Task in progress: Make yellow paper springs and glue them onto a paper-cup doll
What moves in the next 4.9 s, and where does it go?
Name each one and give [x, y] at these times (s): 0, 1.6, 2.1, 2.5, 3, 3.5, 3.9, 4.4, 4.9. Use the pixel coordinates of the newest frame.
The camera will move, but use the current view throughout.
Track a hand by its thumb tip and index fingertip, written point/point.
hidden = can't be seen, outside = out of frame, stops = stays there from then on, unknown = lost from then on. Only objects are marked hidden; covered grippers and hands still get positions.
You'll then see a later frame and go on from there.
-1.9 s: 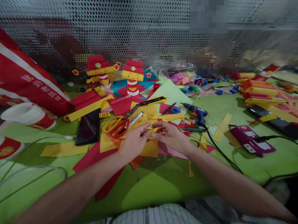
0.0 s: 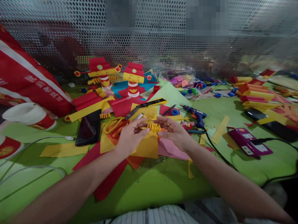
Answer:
yellow paper spring: [154, 127] [165, 127] [161, 128] [160, 128] [161, 127] [164, 126] [162, 126] [161, 129] [160, 128]
paper-cup doll with red hat and yellow face: [134, 79] [134, 79] [134, 79] [132, 75] [131, 71] [135, 103] [146, 118] stops
left hand: [150, 131]/[147, 119] [138, 106]/[132, 97] unknown
right hand: [157, 134]/[156, 121] [159, 133]/[159, 125] [156, 134]/[156, 127] [155, 133]/[155, 128] [156, 133]/[155, 126] [158, 132]/[160, 124] [157, 133]/[160, 123] [156, 135]/[157, 126] [156, 134]/[156, 125]

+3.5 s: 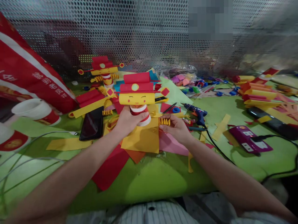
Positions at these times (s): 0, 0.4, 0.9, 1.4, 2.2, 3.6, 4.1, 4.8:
paper-cup doll with red hat and yellow face: [137, 100] [147, 114] [149, 116] [148, 116] [147, 116] [135, 109] [134, 108] [134, 107]
blue hot glue gun: [197, 111] [197, 111] [197, 111] [197, 111] [197, 111] hidden [196, 101] [181, 112]
left hand: [148, 113]/[143, 106] [155, 127]/[147, 117] [157, 130]/[147, 119] [154, 128]/[145, 118] [153, 128]/[145, 118] [146, 119]/[139, 113] [144, 118]/[140, 114] [142, 118]/[140, 115]

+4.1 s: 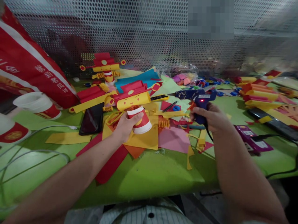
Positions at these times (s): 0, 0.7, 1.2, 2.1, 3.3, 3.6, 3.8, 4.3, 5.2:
blue hot glue gun: [197, 98] [180, 107] [178, 110] [178, 110] [179, 110] [179, 110] [179, 110] [181, 108] [192, 98]
left hand: [143, 113]/[140, 110] [142, 113]/[140, 111] [144, 115]/[142, 111] [145, 117]/[144, 110] [145, 116]/[143, 111] [144, 116]/[142, 111] [144, 116]/[142, 111] [139, 112]/[136, 106] [143, 116]/[136, 103]
right hand: [191, 109]/[195, 110] [177, 120]/[177, 123] [175, 119]/[177, 127] [174, 120]/[179, 129] [173, 121]/[181, 131] [174, 120]/[181, 130] [174, 121]/[181, 130] [177, 117]/[180, 124] [185, 104]/[186, 112]

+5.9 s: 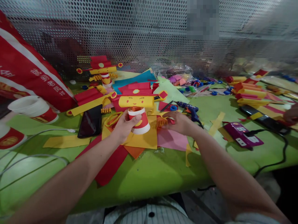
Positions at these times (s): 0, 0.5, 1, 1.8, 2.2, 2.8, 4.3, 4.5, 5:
yellow paper spring: [162, 122] [165, 116] [166, 116] [167, 117] [167, 119] [166, 119] [165, 122] stops
paper-cup doll with red hat and yellow face: [136, 104] [142, 107] [146, 109] [149, 111] [149, 113] [149, 113] [148, 116] stops
left hand: [141, 116]/[138, 111] [146, 120]/[142, 114] [153, 123]/[146, 114] [156, 127]/[147, 115] [158, 128]/[148, 116] [157, 128]/[150, 114] [158, 131]/[150, 122] stops
right hand: [165, 123]/[164, 117] [160, 122]/[160, 116] [156, 127]/[157, 118] [157, 126]/[154, 118] [156, 127]/[154, 119] [157, 123]/[154, 120] [156, 125]/[151, 122] stops

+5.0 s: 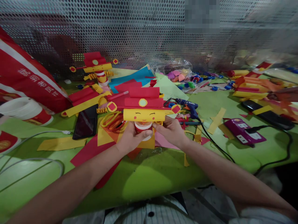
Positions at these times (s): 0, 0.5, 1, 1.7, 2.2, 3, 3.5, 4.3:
yellow paper spring: [158, 123] [158, 122] [158, 119] [153, 114] [153, 112] [154, 110] [163, 105] hidden
paper-cup doll with red hat and yellow face: [144, 116] [144, 114] [142, 112] [135, 106] [134, 106] [136, 106] [145, 102] [139, 103]
left hand: [153, 132]/[146, 122] [151, 130]/[144, 118] [150, 127]/[141, 117] [143, 120]/[138, 111] [142, 119]/[137, 109] [143, 119]/[139, 107] [146, 122]/[147, 107] [146, 129]/[150, 119]
right hand: [151, 124]/[146, 122] [152, 124]/[148, 121] [150, 126]/[149, 114] [146, 130]/[149, 122] [157, 117]/[157, 108] [143, 134]/[146, 120] [148, 131]/[153, 115] [152, 128]/[151, 119]

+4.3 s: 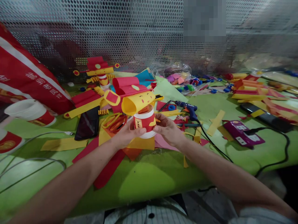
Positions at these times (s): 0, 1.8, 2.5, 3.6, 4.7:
paper-cup doll with red hat and yellow face: [139, 105] hidden [132, 96] [131, 99] [131, 99]
blue hot glue gun: [189, 108] [169, 116] [168, 117] stops
right hand: [152, 129]/[151, 120] [160, 127]/[165, 124] [159, 129]/[166, 128] stops

